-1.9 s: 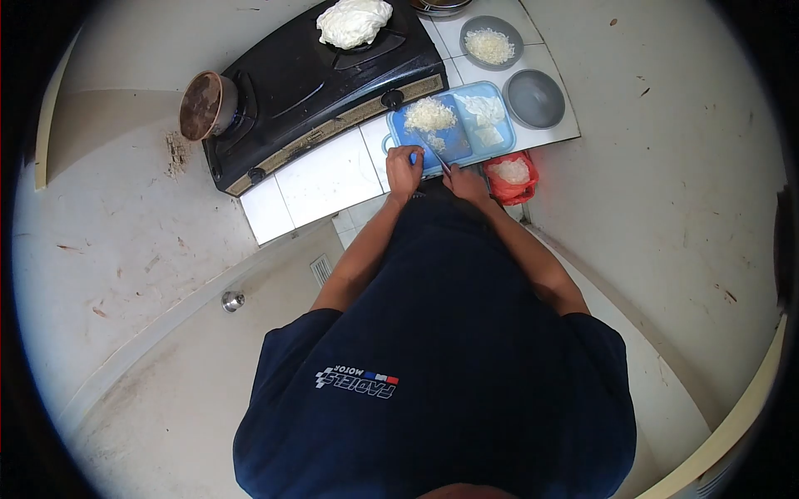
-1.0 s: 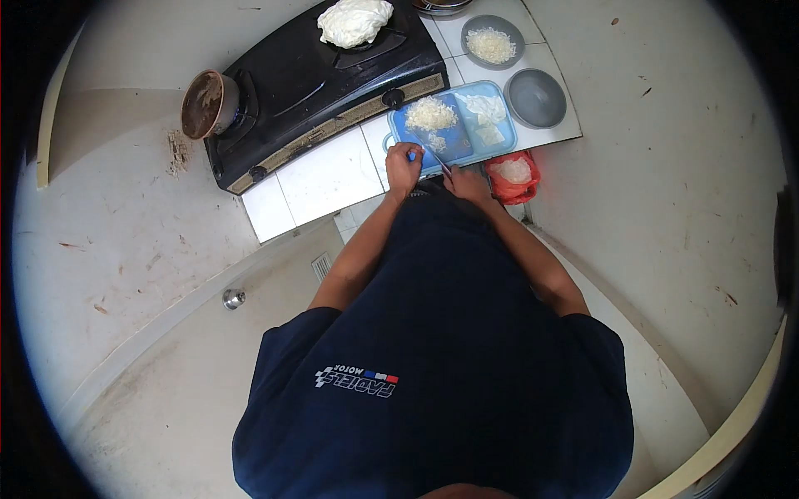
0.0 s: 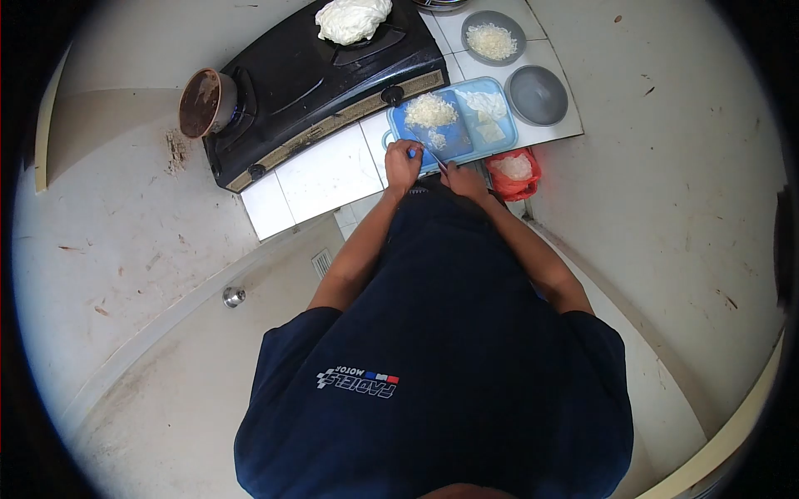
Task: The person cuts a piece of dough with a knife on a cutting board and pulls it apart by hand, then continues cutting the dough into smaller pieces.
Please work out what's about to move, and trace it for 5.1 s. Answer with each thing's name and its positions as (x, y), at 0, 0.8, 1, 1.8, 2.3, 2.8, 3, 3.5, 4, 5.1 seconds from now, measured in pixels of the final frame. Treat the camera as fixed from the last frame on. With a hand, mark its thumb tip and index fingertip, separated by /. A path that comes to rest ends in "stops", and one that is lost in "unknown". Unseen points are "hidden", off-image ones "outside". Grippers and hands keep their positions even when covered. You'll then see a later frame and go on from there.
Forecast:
kitchen knife with dark red handle: (438, 161) (438, 159) (435, 156) (449, 140) (450, 126) (466, 129) (480, 128) (492, 145) (456, 126) (513, 202)
small heap of chopped white bits: (436, 138) (436, 138) (436, 138) (431, 133) (426, 120) (431, 119) (431, 119) (431, 119) (428, 121) hidden
left hand: (420, 149)/(419, 148) (417, 151)/(418, 148) (417, 150)/(417, 148) (385, 155)/(389, 150) (447, 152)/(446, 113) (444, 155)/(453, 120) (428, 153)/(437, 124) (412, 147)/(414, 121) (408, 144)/(408, 123) (482, 140)/(494, 137)
right hand: (440, 175)/(452, 170) (441, 177)/(451, 171) (438, 169)/(448, 166) (465, 147)/(471, 140) (463, 134)/(465, 123) (477, 138)/(484, 130) (492, 135)/(497, 126) (507, 149)/(506, 141) (472, 131)/(472, 123) (504, 224)/(505, 226)

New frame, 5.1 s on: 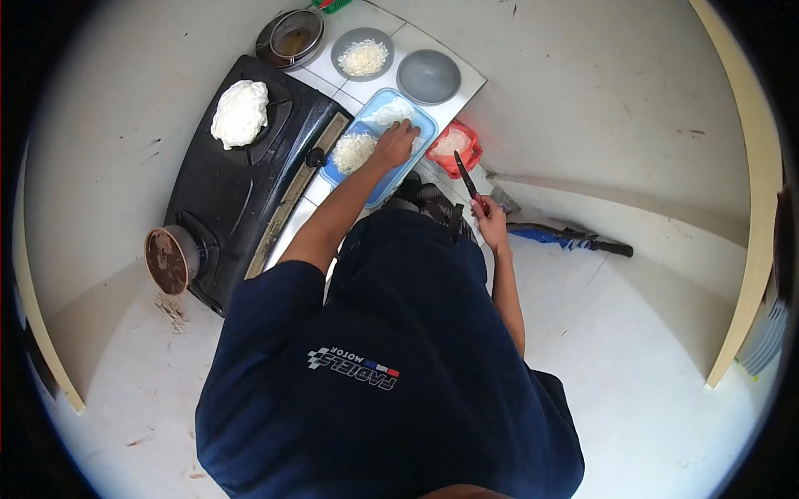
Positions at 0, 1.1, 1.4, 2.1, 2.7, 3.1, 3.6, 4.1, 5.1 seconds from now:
kitchen knife with dark red handle: (467, 178) (402, 133) (392, 137) (402, 142) stops
thin white piece of dough: (411, 137) (362, 150) (381, 160) (393, 182) (394, 186) stops
left hand: (409, 146)/(416, 136) (354, 157)/(351, 149) (373, 162)/(369, 153) (386, 168)/(387, 166) (385, 174)/(387, 171) (386, 176)/(388, 171) (388, 174)/(390, 175) (388, 179)/(389, 173) (390, 182)/(391, 167)
right hand: (471, 202)/(473, 201) (409, 136)/(413, 130) (398, 145)/(388, 152) (400, 173)/(399, 172) (396, 177)/(396, 180) (398, 177)/(397, 177) stops

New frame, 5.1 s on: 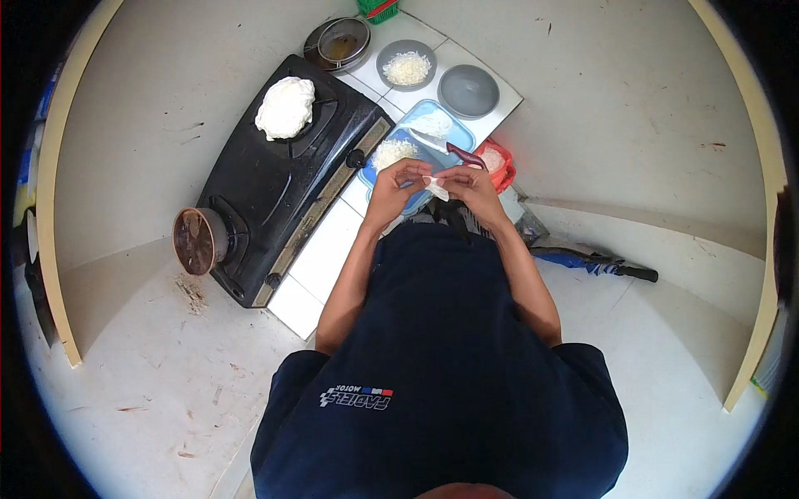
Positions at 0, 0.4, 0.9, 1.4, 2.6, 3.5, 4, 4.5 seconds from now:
thin white piece of dough: (436, 188) (438, 186) (441, 187) (438, 181) (436, 174) (431, 173) (437, 167) (429, 160)
left hand: (428, 183)/(430, 169) (429, 179)/(432, 174) (429, 183)/(434, 179) (430, 179)/(433, 170) (428, 170)/(430, 168) (433, 178)/(432, 173) (427, 169)/(428, 160) (427, 165)/(425, 152)
right hand: (440, 183)/(436, 180) (441, 179)/(437, 175) (441, 183)/(440, 179) (443, 177)/(439, 174) (444, 174)/(440, 170) (443, 177)/(439, 172) (440, 177)/(439, 171) (439, 171)/(440, 164)

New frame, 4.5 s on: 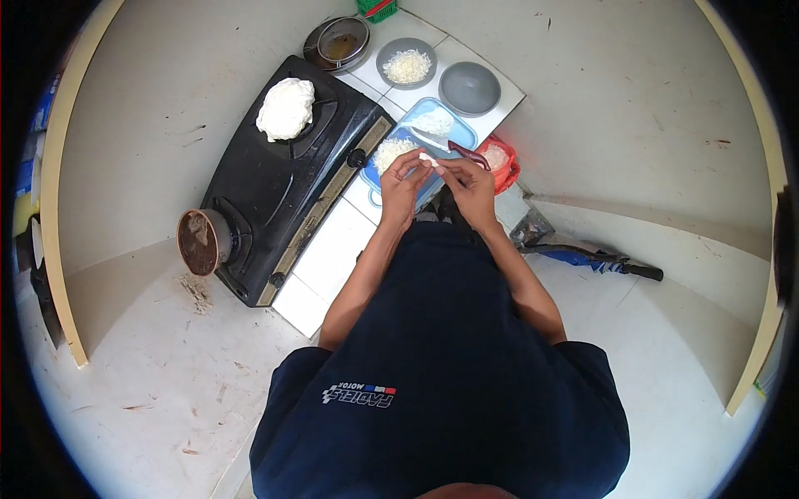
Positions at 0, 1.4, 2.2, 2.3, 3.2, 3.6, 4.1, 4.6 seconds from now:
kitchen knife with dark red handle: (447, 145) (444, 146) (434, 190) stops
thin white piece of dough: (428, 160) (409, 184) stops
left hand: (426, 165)/(425, 151) (408, 186)/(410, 184) stops
right hand: (439, 170)/(440, 163) (461, 165)/(461, 150) (446, 204)/(457, 202) (447, 205)/(456, 202) (445, 202)/(458, 201) (444, 202)/(456, 201) (439, 204)/(450, 201) (435, 200)/(446, 197)

